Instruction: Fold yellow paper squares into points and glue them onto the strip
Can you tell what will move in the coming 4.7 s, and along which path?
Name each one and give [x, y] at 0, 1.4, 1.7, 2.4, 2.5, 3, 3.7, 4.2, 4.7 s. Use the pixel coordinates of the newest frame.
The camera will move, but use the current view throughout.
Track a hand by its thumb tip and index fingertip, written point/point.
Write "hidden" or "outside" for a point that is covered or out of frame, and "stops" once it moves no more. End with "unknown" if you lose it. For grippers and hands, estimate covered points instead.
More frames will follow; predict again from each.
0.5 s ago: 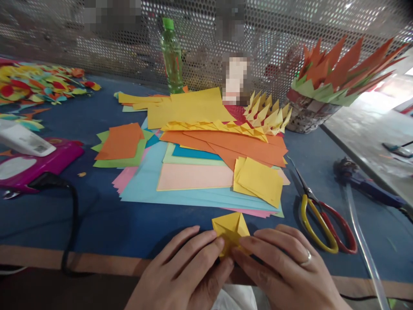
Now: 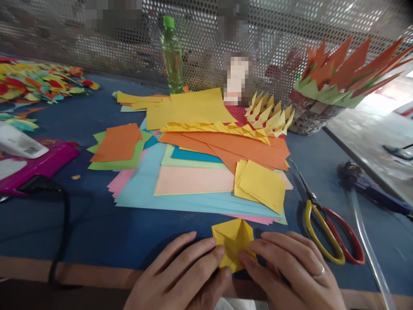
left hand: outside/[236, 275] outside/[224, 265] outside/[217, 260] outside/[223, 269] outside/[222, 270] outside/[222, 265] outside/[223, 266] [211, 293]/[224, 264] [207, 287]/[223, 266]
right hand: [254, 257]/[244, 261] [247, 268]/[237, 275] [243, 259]/[229, 267] [248, 281]/[233, 265] [247, 275]/[232, 261] [246, 267]/[232, 262] [257, 275]/[236, 267] [271, 275]/[250, 275] [259, 268]/[239, 263]

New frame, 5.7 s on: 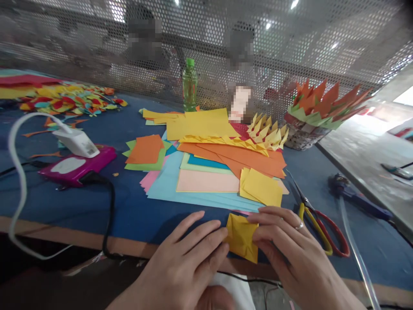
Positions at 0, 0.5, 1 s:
folded yellow paper square: [243, 238] [234, 231] [235, 230]
left hand: [233, 297]/[231, 247] [231, 289]/[228, 252] [225, 291]/[224, 253]
right hand: [262, 237]/[256, 243] [248, 242]/[233, 235] [253, 245]/[237, 250]

